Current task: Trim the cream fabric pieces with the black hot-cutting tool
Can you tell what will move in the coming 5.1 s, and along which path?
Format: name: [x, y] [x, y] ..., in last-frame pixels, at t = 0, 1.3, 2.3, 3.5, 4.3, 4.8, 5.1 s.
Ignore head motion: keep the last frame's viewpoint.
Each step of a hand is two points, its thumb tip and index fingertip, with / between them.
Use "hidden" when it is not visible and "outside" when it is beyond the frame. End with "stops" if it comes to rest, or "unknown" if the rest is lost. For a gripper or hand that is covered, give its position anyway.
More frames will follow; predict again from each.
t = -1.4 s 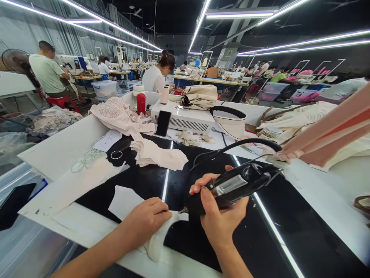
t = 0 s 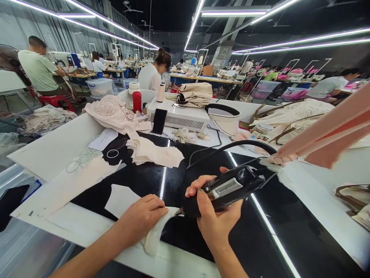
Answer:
black hot-cutting tool: [225, 191] [242, 214] [224, 196] [219, 191] [209, 180] [250, 212] [246, 211]
cream fabric piece: [139, 210] [140, 202] [144, 204] [146, 206] [148, 202] [153, 208] [151, 208]
left hand: [161, 210]/[168, 212] [152, 214]/[164, 218] [172, 268]/[173, 223] [170, 271]/[169, 226] [157, 228]/[162, 218] [153, 218]/[154, 217] [149, 219]/[150, 219]
right hand: [195, 185]/[221, 170] [201, 202]/[234, 189] [192, 188]/[219, 175] [185, 184]/[212, 169] [181, 176]/[204, 163] [208, 201]/[235, 183] [204, 200]/[234, 185]

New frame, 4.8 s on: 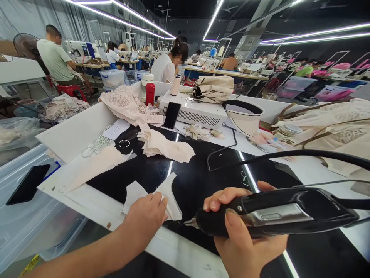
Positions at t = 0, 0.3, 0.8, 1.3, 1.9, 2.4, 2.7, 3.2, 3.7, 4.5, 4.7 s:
black hot-cutting tool: [275, 214] [268, 213] [258, 211] [258, 211] [259, 211] [259, 210] [259, 210] [259, 205] [243, 192] [235, 188] [242, 196]
cream fabric piece: [161, 198] [159, 199] [154, 202] [153, 198] [153, 198] [152, 197] [153, 196] [153, 197] [153, 196] [156, 203] [157, 202]
left hand: [160, 208]/[161, 207] [157, 209]/[157, 209] [177, 226]/[181, 232] [175, 223]/[178, 217] [176, 227]/[178, 213] [174, 228]/[177, 215] [171, 227]/[177, 214] [170, 227]/[176, 214] [171, 232]/[177, 215] [176, 247]/[180, 218] [179, 244]/[177, 219]
right hand: [224, 198]/[258, 182] [219, 196]/[256, 185] [210, 196]/[249, 186] [211, 196]/[248, 186] [212, 197]/[246, 185] [212, 198]/[244, 183] [211, 196]/[243, 182] [213, 191]/[246, 178] [204, 182]/[235, 170] [198, 178]/[226, 166] [201, 185]/[231, 172]

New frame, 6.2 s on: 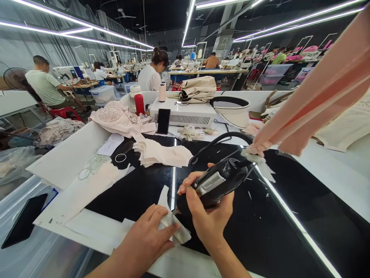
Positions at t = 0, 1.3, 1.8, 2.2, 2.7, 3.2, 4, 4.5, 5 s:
black hot-cutting tool: [213, 184] [214, 188] [215, 183] [202, 171] stops
cream fabric piece: [166, 221] [158, 241] stops
left hand: [174, 240]/[178, 224] [158, 220]/[162, 215] [160, 229]/[167, 218] [161, 228]/[168, 217] [161, 228]/[168, 216] [161, 229]/[168, 216] [161, 231]/[167, 217] [159, 229]/[167, 217] [159, 228]/[166, 217]
right hand: [184, 183]/[201, 179] [181, 187]/[203, 181] [181, 182]/[205, 168] [173, 173]/[191, 167] [173, 172]/[191, 169] stops

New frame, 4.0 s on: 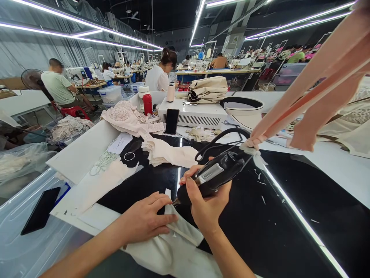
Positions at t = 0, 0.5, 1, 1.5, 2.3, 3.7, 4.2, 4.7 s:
black hot-cutting tool: [212, 175] [211, 175] [212, 174] [230, 185] [222, 185] [263, 177] [279, 166] [279, 166]
cream fabric piece: [168, 244] [167, 245] [167, 244] [167, 244] [165, 244] [172, 249] [182, 209] [165, 186]
left hand: [170, 231]/[177, 217] [168, 229]/[176, 218] [168, 228]/[175, 218] [166, 227]/[176, 218] [164, 226]/[174, 219] [187, 223]/[187, 223] [178, 206]/[182, 200] [160, 176]/[153, 174]
right hand: [185, 175]/[203, 171] [185, 175]/[202, 173] [185, 175]/[204, 172] [195, 183]/[222, 170] [190, 183]/[213, 175] [226, 180]/[249, 169] unknown

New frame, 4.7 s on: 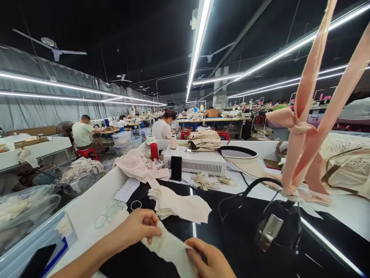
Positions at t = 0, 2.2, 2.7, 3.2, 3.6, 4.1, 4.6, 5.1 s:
black hot-cutting tool: [277, 229] [277, 229] [277, 229] [277, 229] [277, 229] [277, 229] [281, 232] [244, 224]
cream fabric piece: hidden [114, 237] outside outside outside outside outside outside
left hand: [165, 233]/[158, 230] [118, 219]/[117, 222] [153, 250]/[142, 254] [167, 262]/[161, 270] [184, 262]/[189, 265] outside outside outside

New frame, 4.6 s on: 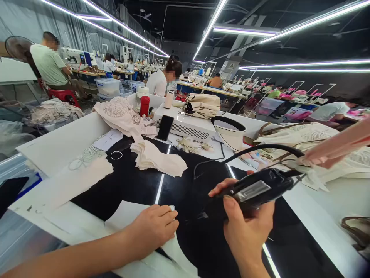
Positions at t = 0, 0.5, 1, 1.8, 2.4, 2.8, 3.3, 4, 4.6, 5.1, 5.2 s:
black hot-cutting tool: [254, 192] [222, 181] [221, 181] [216, 182] [216, 182] [214, 180] [209, 182] [239, 201] [230, 207] [229, 207] [226, 207]
cream fabric piece: [147, 224] [143, 224] [142, 226] [141, 231] [142, 230] [141, 230] [140, 230] [134, 209] [130, 210] stops
left hand: [175, 230]/[176, 224] [176, 234]/[175, 222] [173, 232]/[173, 223] [170, 229]/[171, 221] [171, 228]/[171, 220] [172, 226]/[171, 220] [169, 227]/[170, 220] [151, 212]/[157, 206] [166, 231]/[168, 233] [165, 224]/[163, 237] [165, 224]/[164, 233]
right hand: [221, 187]/[241, 176] [197, 177]/[217, 165] [194, 178]/[213, 166] [189, 178]/[206, 166] [190, 179]/[210, 167] [189, 178]/[206, 167] [184, 179]/[203, 168] [203, 195]/[227, 182] [195, 201]/[219, 187] [194, 202]/[214, 193] [193, 203]/[211, 194]

